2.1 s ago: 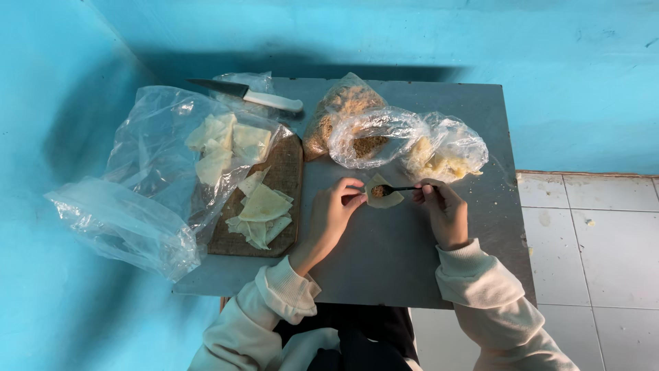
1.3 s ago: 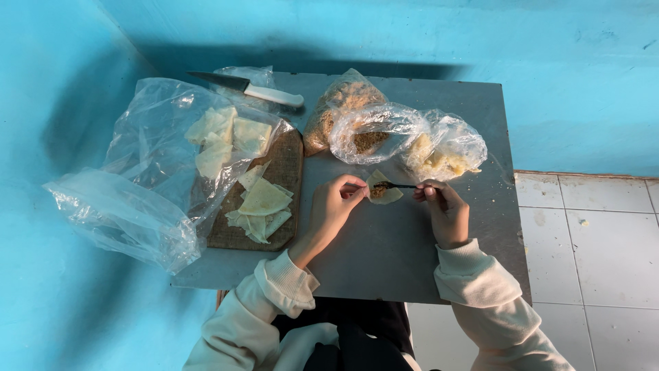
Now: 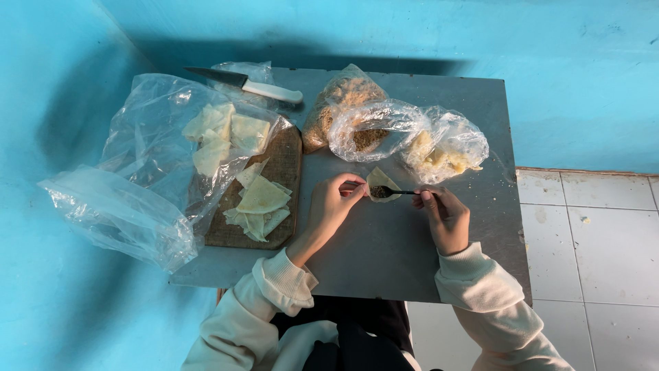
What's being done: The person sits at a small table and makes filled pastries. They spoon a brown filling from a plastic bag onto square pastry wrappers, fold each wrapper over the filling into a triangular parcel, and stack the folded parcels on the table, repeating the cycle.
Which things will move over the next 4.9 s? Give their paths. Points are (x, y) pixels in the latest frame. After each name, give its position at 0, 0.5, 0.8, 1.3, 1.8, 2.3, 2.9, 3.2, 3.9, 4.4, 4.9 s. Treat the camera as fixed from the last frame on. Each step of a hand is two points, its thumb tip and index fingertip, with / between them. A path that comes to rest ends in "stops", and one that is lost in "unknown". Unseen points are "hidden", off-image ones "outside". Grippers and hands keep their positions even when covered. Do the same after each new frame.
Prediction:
small black spoon: (399, 192) (402, 192) (421, 181) (404, 190) (400, 187) (412, 177) (392, 153) (382, 140) stops
right hand: (424, 195)/(419, 191) (429, 196)/(424, 192) (456, 183)/(445, 182) (444, 186)/(435, 187) (433, 186)/(423, 183) (438, 187)/(429, 181) (379, 147)/(374, 126) (394, 179)/(392, 167) (399, 197)/(401, 187) (394, 192)/(391, 183) (390, 194)/(386, 185)

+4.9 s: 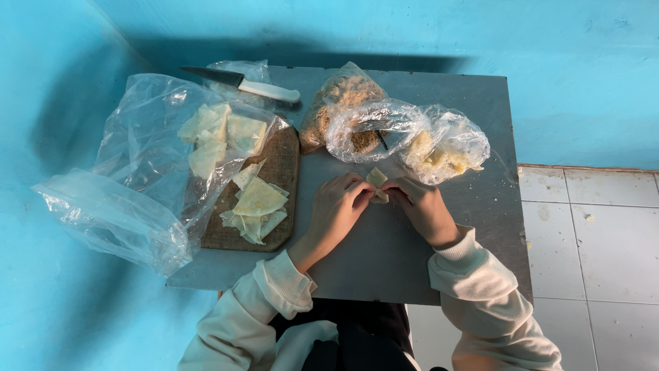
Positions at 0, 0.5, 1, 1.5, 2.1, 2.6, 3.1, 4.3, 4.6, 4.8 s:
right hand: (390, 194)/(386, 184) (388, 197)/(383, 186) (391, 197)/(382, 186) (389, 196)/(382, 186) (389, 192)/(387, 185) (389, 193)/(389, 186) (384, 199)/(388, 189) (395, 205)/(389, 197) stops

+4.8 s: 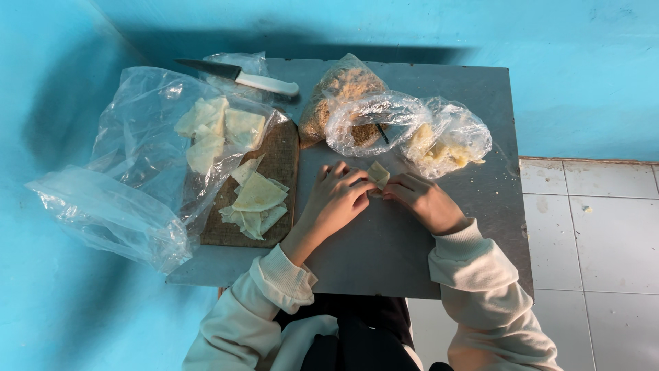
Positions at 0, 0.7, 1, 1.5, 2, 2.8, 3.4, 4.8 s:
left hand: (365, 197)/(372, 186) (370, 194)/(371, 186) (370, 189)/(369, 184) (370, 188)/(369, 182) (372, 195)/(369, 184) (370, 191)/(370, 181) (371, 187)/(371, 179) (374, 185)/(373, 176)
right hand: (393, 202)/(388, 192) (389, 191)/(386, 182) (388, 195)/(382, 185) (389, 195)/(380, 184) (386, 197)/(382, 184) (382, 191)/(383, 180) stops

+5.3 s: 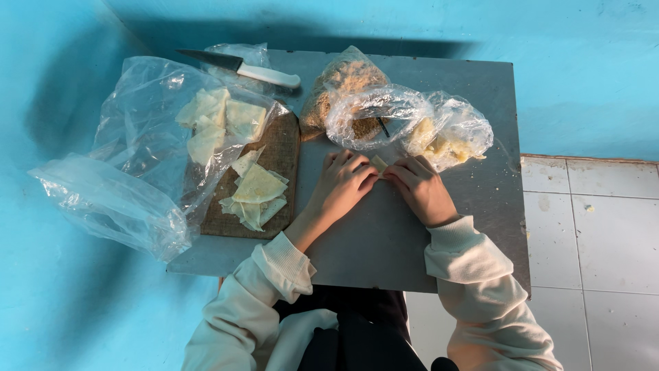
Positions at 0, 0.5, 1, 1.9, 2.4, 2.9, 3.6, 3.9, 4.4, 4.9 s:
left hand: (375, 179)/(374, 170) (373, 182)/(375, 169) (373, 180)/(371, 172) (375, 175)/(372, 167) (375, 174)/(373, 165) (374, 177)/(373, 158) (375, 173)/(374, 159) (375, 169)/(374, 161) (376, 171)/(376, 155) (377, 164)/(375, 156)

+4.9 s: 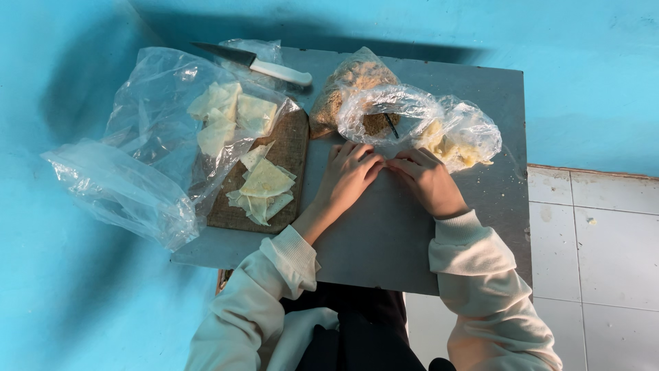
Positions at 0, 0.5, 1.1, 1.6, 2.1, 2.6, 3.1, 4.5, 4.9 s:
pastry wrapper with brown filling: (385, 162) (384, 160) (383, 156) (385, 156) (383, 154) (406, 232) (429, 311) hidden hidden
left hand: (383, 165)/(381, 157) (381, 161)/(380, 155) (378, 159)/(380, 151) (373, 166)/(380, 151) (371, 166)/(377, 146) (371, 172)/(379, 159) (370, 171)/(376, 150) (303, 220)/(296, 218) (245, 208)/(242, 200)
right hand: (396, 172)/(390, 161) (401, 174)/(388, 158) (405, 170)/(387, 152) (407, 169)/(387, 151) (396, 167)/(387, 148) (389, 165)/(388, 152) (443, 320)/(430, 300) (408, 265)/(407, 252) (410, 275)/(409, 260)

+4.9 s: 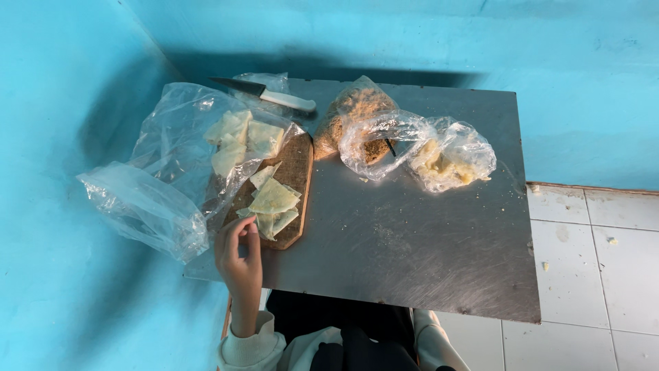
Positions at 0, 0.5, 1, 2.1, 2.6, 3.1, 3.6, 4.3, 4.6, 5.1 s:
stack of triangular pastry wrappers: (273, 198) (279, 196) (287, 196) (370, 195) (375, 215) (370, 201) (378, 207) (377, 200) (379, 199) (375, 205)
left hand: (255, 226)/(251, 219) (276, 198)/(258, 186) (279, 191)/(271, 187) (356, 173)/(388, 181) (357, 185)/(391, 201) (363, 186)/(391, 184) (366, 193)/(388, 198) (363, 190)/(394, 186) (364, 188)/(396, 186) (377, 205)/(394, 192)
right hand: (420, 295)/(419, 280) (439, 344)/(439, 331) (478, 305)/(463, 307) (381, 202)/(382, 175) (385, 205)/(385, 194) (374, 224)/(374, 206) (386, 208)/(392, 184) (369, 235)/(372, 214) (369, 230)/(372, 213) (385, 213)/(384, 202)

